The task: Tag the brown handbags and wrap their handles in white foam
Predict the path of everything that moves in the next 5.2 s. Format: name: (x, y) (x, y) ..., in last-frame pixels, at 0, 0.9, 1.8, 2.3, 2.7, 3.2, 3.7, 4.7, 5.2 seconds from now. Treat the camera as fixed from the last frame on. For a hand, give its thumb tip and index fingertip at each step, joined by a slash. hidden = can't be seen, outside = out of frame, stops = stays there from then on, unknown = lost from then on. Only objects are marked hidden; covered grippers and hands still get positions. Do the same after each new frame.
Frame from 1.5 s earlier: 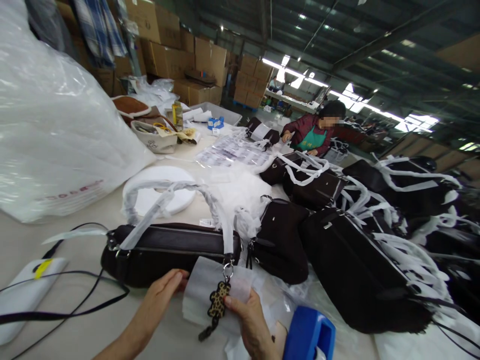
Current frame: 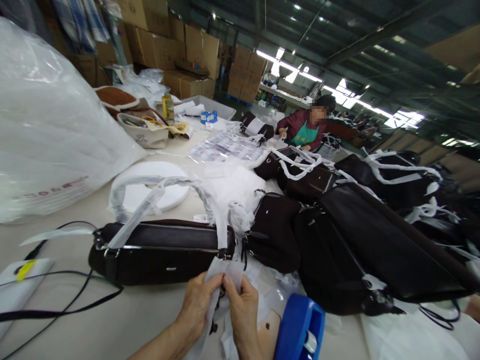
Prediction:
white foam wrapping sheet: (221, 285) (222, 285) (213, 292) (206, 303) (206, 296) (208, 300) (206, 303) (215, 305) (213, 288)
leopard-pattern bag charm: (216, 313) hidden hidden (209, 318) (207, 317) (208, 322) hidden hidden hidden
left hand: (224, 274)/(224, 275) (218, 287)/(222, 268) (221, 275)/(223, 269) (215, 274)/(215, 269) (214, 276)/(216, 267) (215, 272)/(219, 268) (218, 275)/(217, 283) (211, 284)/(222, 280) (211, 275)/(219, 280)
right hand: (227, 276)/(223, 280) (224, 274)/(223, 281) (227, 261)/(225, 268) outside outside outside (249, 333)/(246, 344) unknown

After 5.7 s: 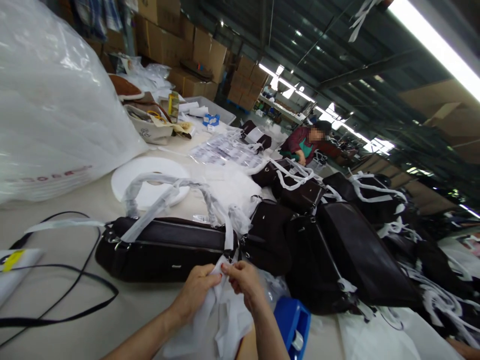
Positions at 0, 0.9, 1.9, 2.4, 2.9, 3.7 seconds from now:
white foam wrapping sheet: (208, 303) (193, 325) (210, 312) (209, 314) (206, 324) (206, 316)
leopard-pattern bag charm: hidden (211, 323) (195, 353) hidden hidden hidden
left hand: (222, 276)/(223, 283) (204, 291)/(219, 312) (210, 326)/(217, 316) (208, 350)/(219, 306) (213, 325)/(215, 324) (201, 335)/(202, 325)
right hand: (223, 265)/(231, 273) (217, 320)/(217, 321) outside/(202, 329) outside/(200, 326) unknown

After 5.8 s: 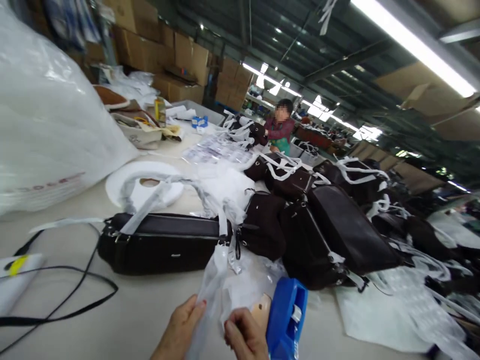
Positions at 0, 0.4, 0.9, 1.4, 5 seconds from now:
white foam wrapping sheet: (209, 295) (221, 285) (221, 292) (219, 288) (229, 221)
left hand: (209, 300)/(207, 313) (207, 301)/(208, 315) (207, 299)/(208, 312) (196, 302)/(199, 288) (200, 64)/(194, 58)
right hand: (222, 317)/(220, 326) (206, 295)/(208, 304) (206, 294)/(205, 292) (204, 291)/(203, 290) unknown

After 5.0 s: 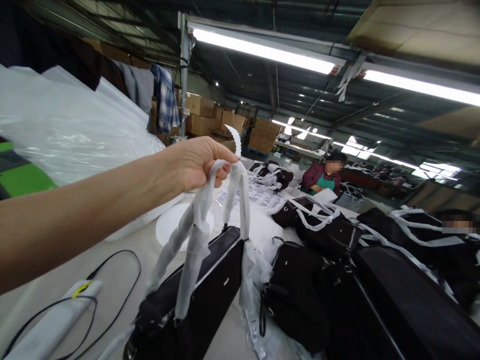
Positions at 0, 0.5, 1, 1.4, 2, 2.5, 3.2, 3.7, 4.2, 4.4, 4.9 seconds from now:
dark brown handbag with wrapped handles: (195, 295) (187, 283) (172, 300) stops
white foam wrapping sheet: (251, 285) (233, 255) (230, 298) stops
white hang tag with string: (259, 344) (259, 344) (259, 344) (259, 344) (251, 286) (248, 286) (231, 275) (215, 283) (208, 296) (201, 305) (202, 305)
left hand: (237, 163)/(235, 162) (228, 174)/(224, 173) (210, 196)/(207, 198) (205, 196)/(195, 201) (197, 198)/(189, 204) (193, 203)/(184, 200) (240, 332)/(243, 320) (232, 337)/(233, 355) (227, 339)/(226, 356) (231, 335)/(229, 346) (229, 339)/(224, 345)

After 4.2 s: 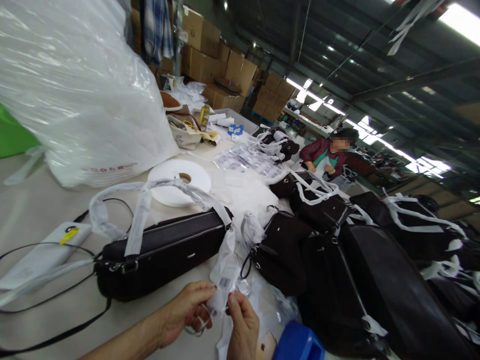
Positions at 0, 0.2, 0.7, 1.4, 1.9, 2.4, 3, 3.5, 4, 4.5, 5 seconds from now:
white hang tag with string: (224, 285) (215, 296) (214, 294) (212, 299) (210, 324) (183, 303) (176, 323) (186, 321) (172, 328) (172, 325) outside
left hand: (220, 288)/(218, 299) (224, 285)/(221, 292) (223, 289)/(217, 291) (220, 295)/(221, 294) (197, 311)/(210, 314) (194, 300)/(187, 309) (183, 333)/(184, 325) (214, 323)/(224, 321) (202, 326)/(212, 332) (193, 317)/(202, 325) (193, 331)/(199, 333)
right hand: (231, 297)/(225, 304) (226, 302)/(222, 311) (221, 324)/(222, 310) (224, 326)/(222, 316) (224, 333)/(217, 321) (221, 316)/(223, 308) (227, 319)/(221, 317) (226, 327)/(220, 322) (223, 327)/(216, 324) (220, 333)/(215, 330) (218, 320)/(221, 315)

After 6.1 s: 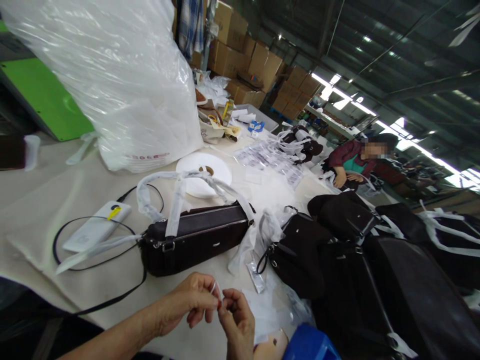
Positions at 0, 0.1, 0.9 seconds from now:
white hang tag with string: (215, 295) (213, 290) (194, 306)
left hand: (218, 302)/(219, 304) (223, 300)/(219, 310) (177, 266)/(180, 266)
right hand: (222, 305)/(223, 296) (217, 310)/(216, 302) (201, 285)/(195, 295)

